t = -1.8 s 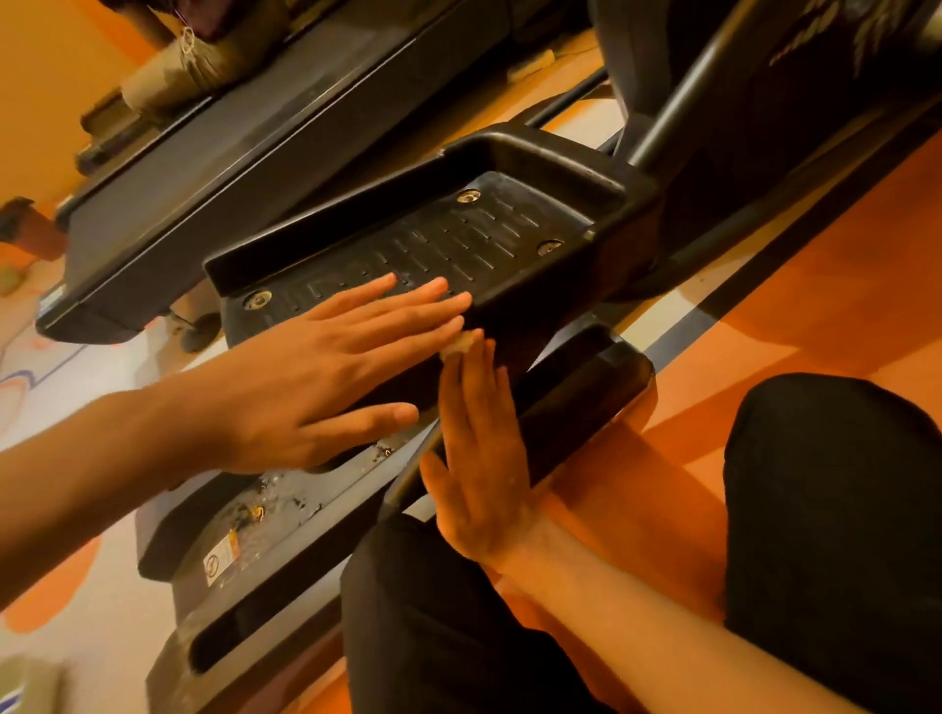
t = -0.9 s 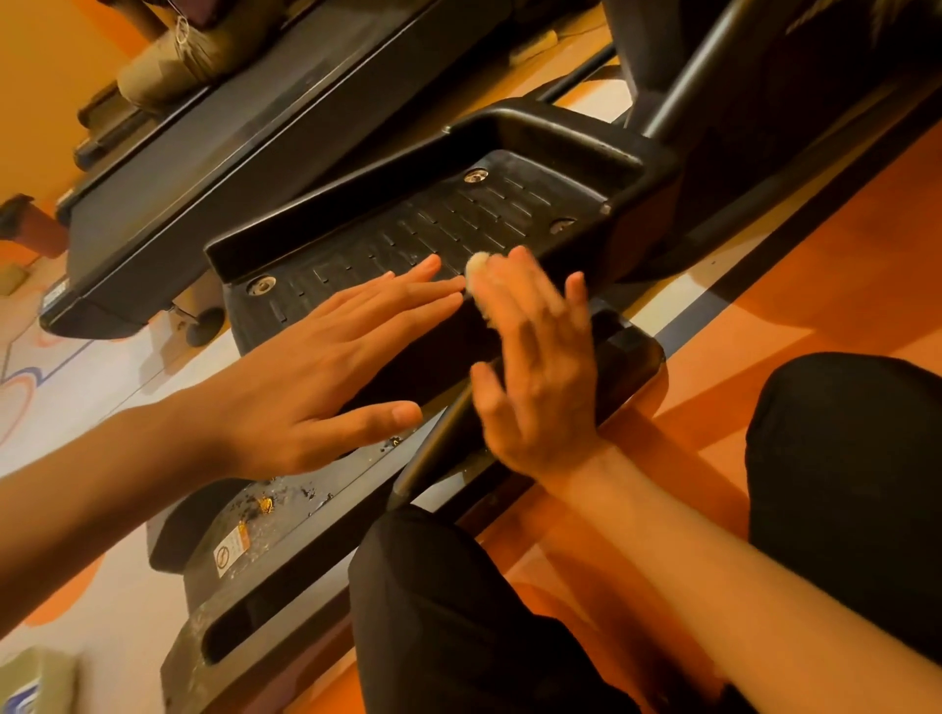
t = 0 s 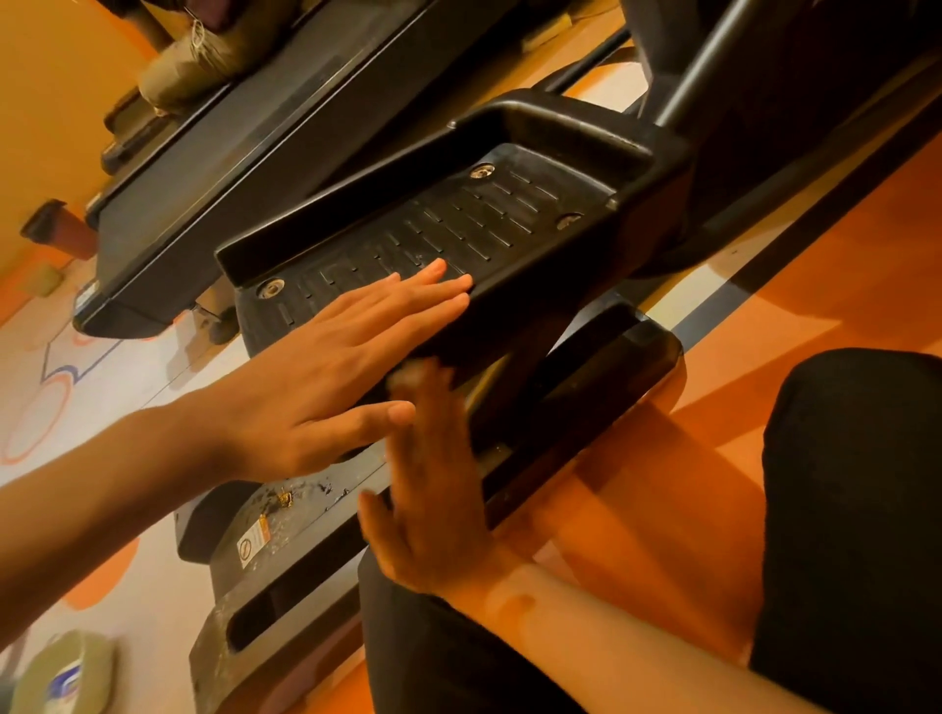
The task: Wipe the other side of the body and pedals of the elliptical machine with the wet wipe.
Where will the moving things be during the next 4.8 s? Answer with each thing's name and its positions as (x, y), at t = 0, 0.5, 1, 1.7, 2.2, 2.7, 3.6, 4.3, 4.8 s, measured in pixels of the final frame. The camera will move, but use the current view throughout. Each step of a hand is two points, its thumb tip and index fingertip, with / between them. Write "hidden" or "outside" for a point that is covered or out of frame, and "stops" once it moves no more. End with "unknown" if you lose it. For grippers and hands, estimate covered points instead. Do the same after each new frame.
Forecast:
crumpled white wet wipe: (412, 377) (503, 265) (544, 255) (562, 280) (460, 465) (516, 457) (561, 384) (501, 441) (478, 453)
left hand: (428, 382)/(457, 292) (431, 390)/(458, 290) (427, 394)/(454, 294) (441, 382)/(443, 277) (276, 548)/(239, 463) (395, 570)/(403, 508) (419, 568)/(421, 513) stops
right hand: (355, 468)/(395, 370) (456, 345)/(510, 272) (511, 339)/(548, 261) (540, 358)/(545, 293) (470, 504)/(455, 448) (534, 489)/(500, 443) (570, 425)/(562, 377) (523, 487)/(504, 438) (487, 508)/(482, 448)

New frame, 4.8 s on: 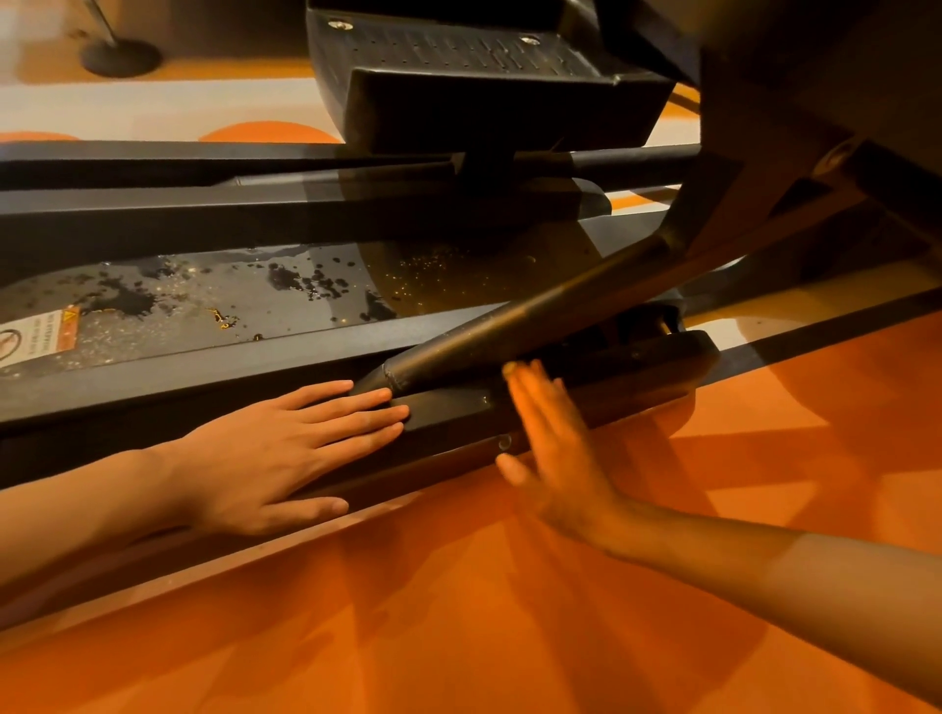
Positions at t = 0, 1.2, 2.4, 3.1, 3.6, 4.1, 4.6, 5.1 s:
crumpled white wet wipe: (512, 371) (541, 386) (458, 424) (510, 408) (437, 411) (502, 378) (390, 410) (358, 402)
left hand: (354, 487)/(395, 410) (353, 468)/(389, 406) (355, 470)/(390, 405) (355, 470)/(391, 406) (355, 471)/(390, 405) (358, 479)/(390, 408) (275, 501)/(318, 420) (110, 547)/(171, 450)
right hand: (498, 446)/(513, 369) (555, 452)/(546, 381) (483, 499)/(461, 428) (532, 465)/(512, 405) (463, 487)/(444, 410) (512, 450)/(509, 373) (419, 480)/(399, 402) (351, 492)/(364, 397)

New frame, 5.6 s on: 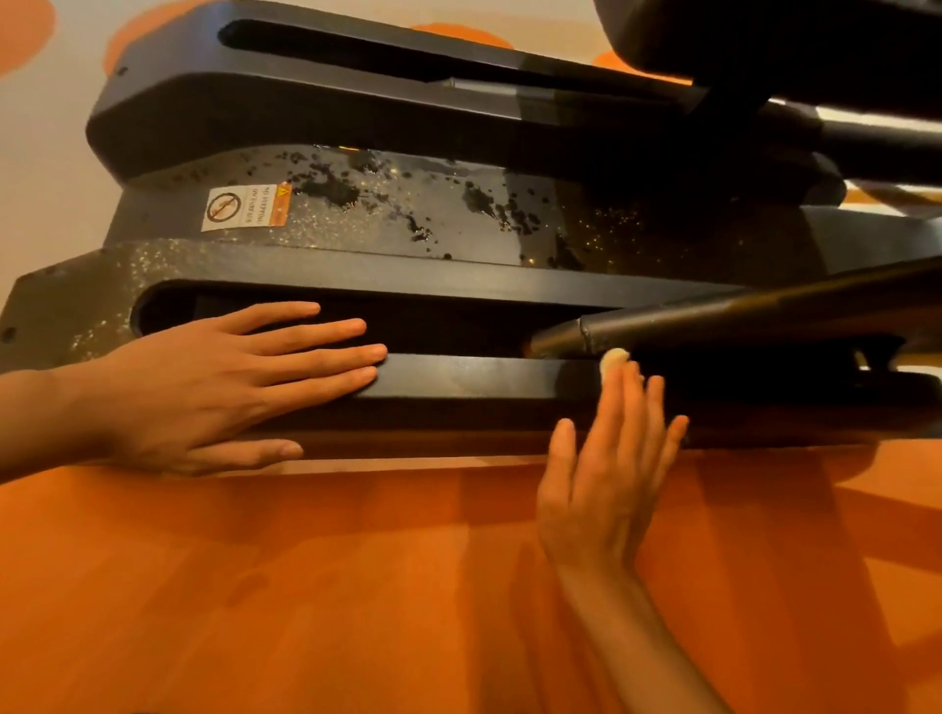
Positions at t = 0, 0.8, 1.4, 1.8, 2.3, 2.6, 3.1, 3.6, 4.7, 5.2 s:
crumpled white wet wipe: (614, 364) (667, 383) (619, 351) (479, 389) (627, 391) (456, 404) (446, 368) (564, 366) (416, 413) (282, 400)
right hand: (571, 418)/(625, 363) (590, 421)/(669, 402) (597, 409)/(638, 359) (442, 401)/(469, 338) (572, 425)/(639, 387) (410, 460)/(468, 393) (419, 411)/(456, 347) (539, 407)/(580, 354) (443, 381)/(442, 313) (384, 374)/(373, 295)

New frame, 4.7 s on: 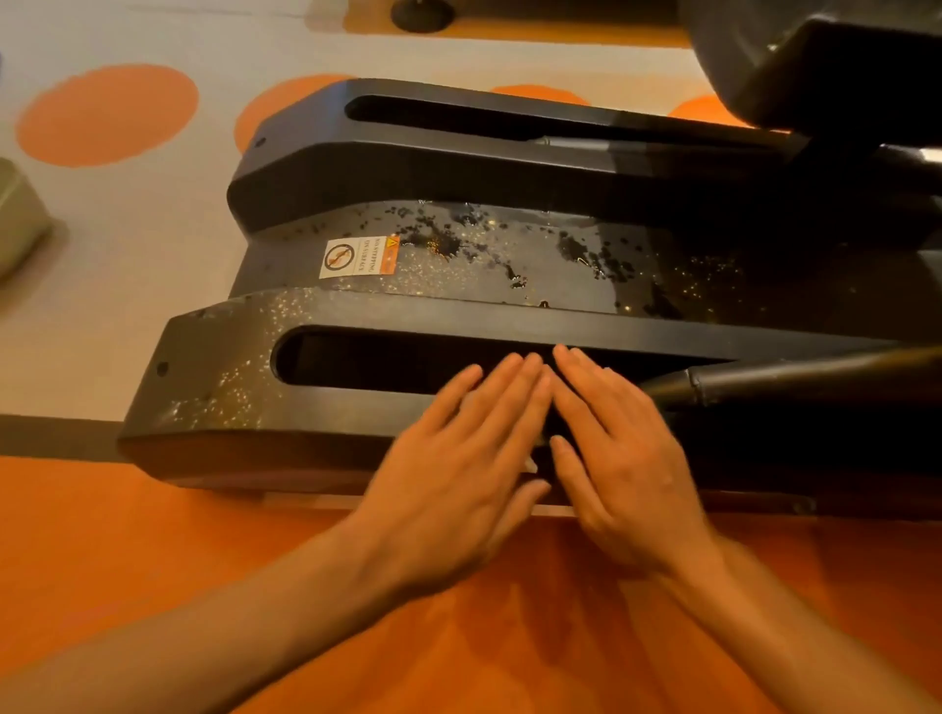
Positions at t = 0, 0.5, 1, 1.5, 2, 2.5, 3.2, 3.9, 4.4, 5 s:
crumpled white wet wipe: (527, 462) (399, 443) (278, 434) (335, 424) (350, 435) (282, 461) (199, 456) (204, 464) (249, 453) (222, 419)
left hand: (541, 470)/(535, 373) (447, 453)/(391, 358) (332, 446)/(265, 354) (406, 482)/(370, 370) (436, 469)/(362, 402) (334, 468)/(240, 412) (199, 435)/(131, 431) (210, 454)/(134, 438) (271, 437)/(218, 370) (306, 464)/(241, 383)
right hand: (553, 431)/(551, 362) (493, 421)/(481, 343) (496, 423)/(482, 345) (391, 420)/(386, 340) (393, 391)/(378, 328) (381, 412)/(373, 345) (378, 418)/(372, 345) (375, 421)/(374, 346) (370, 423)/(371, 345) (368, 430)/(373, 341)

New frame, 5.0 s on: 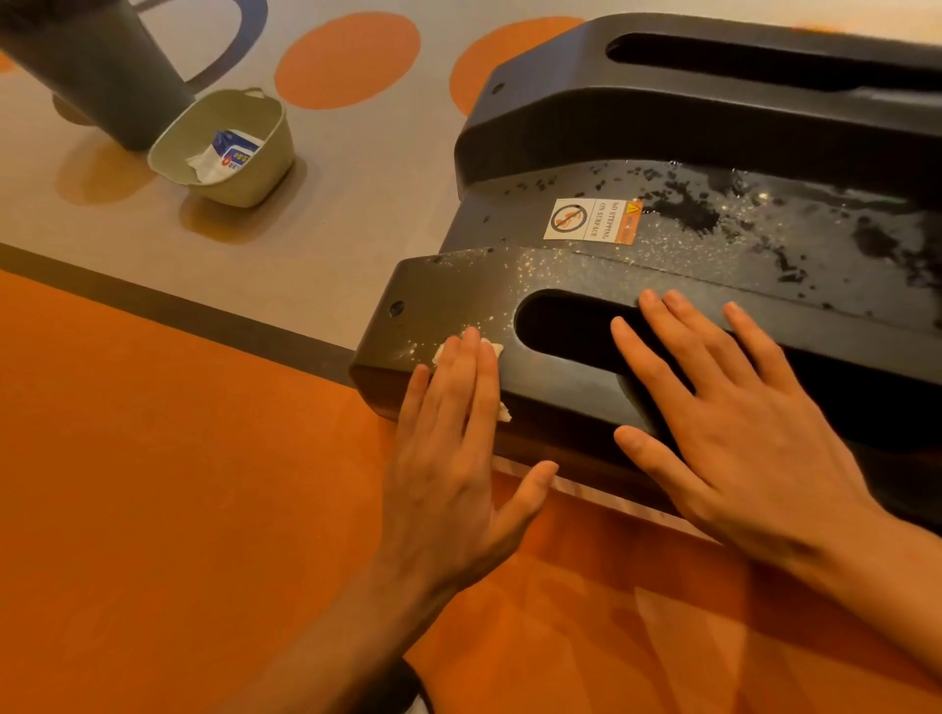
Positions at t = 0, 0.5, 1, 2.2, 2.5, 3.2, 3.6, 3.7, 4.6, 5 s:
crumpled white wet wipe: (471, 371) (487, 339) (470, 333) (477, 274) (628, 273) (540, 265) (474, 269) (473, 282) (463, 347) (444, 352)
left hand: (550, 437)/(487, 338) (541, 432)/(509, 317) (497, 427)/(489, 311) (484, 331)/(494, 249) (619, 360)/(627, 256) (550, 344)/(549, 249) (508, 336)/(487, 244) (515, 358)/(491, 267) (502, 424)/(484, 325) (486, 417)/(467, 331)
right hand: (616, 418)/(625, 318) (615, 418)/(625, 320) (615, 418)/(625, 320) (615, 417)/(624, 320) (614, 414)/(625, 320) (559, 334)/(591, 248) (507, 330)/(548, 253) stops

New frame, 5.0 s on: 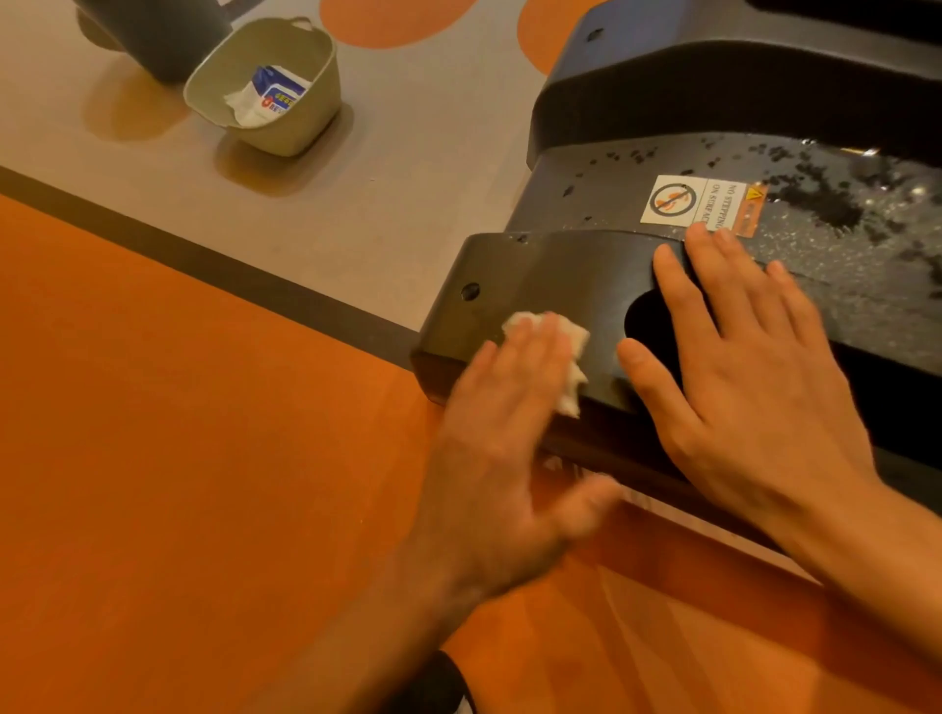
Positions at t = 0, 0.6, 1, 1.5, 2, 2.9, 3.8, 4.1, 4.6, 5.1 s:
crumpled white wet wipe: (549, 356) (543, 338) (554, 349) (531, 378) (552, 334) (581, 365) (473, 325) (522, 264) (468, 270) (503, 265)
left hand: (616, 448)/(565, 330) (583, 404)/(555, 308) (594, 418)/(572, 322) (567, 447)/(556, 346) (595, 389)/(565, 296) (618, 450)/(597, 339) (550, 399)/(489, 303) (589, 320)/(540, 229) (508, 317)/(480, 242) (523, 318)/(514, 244)

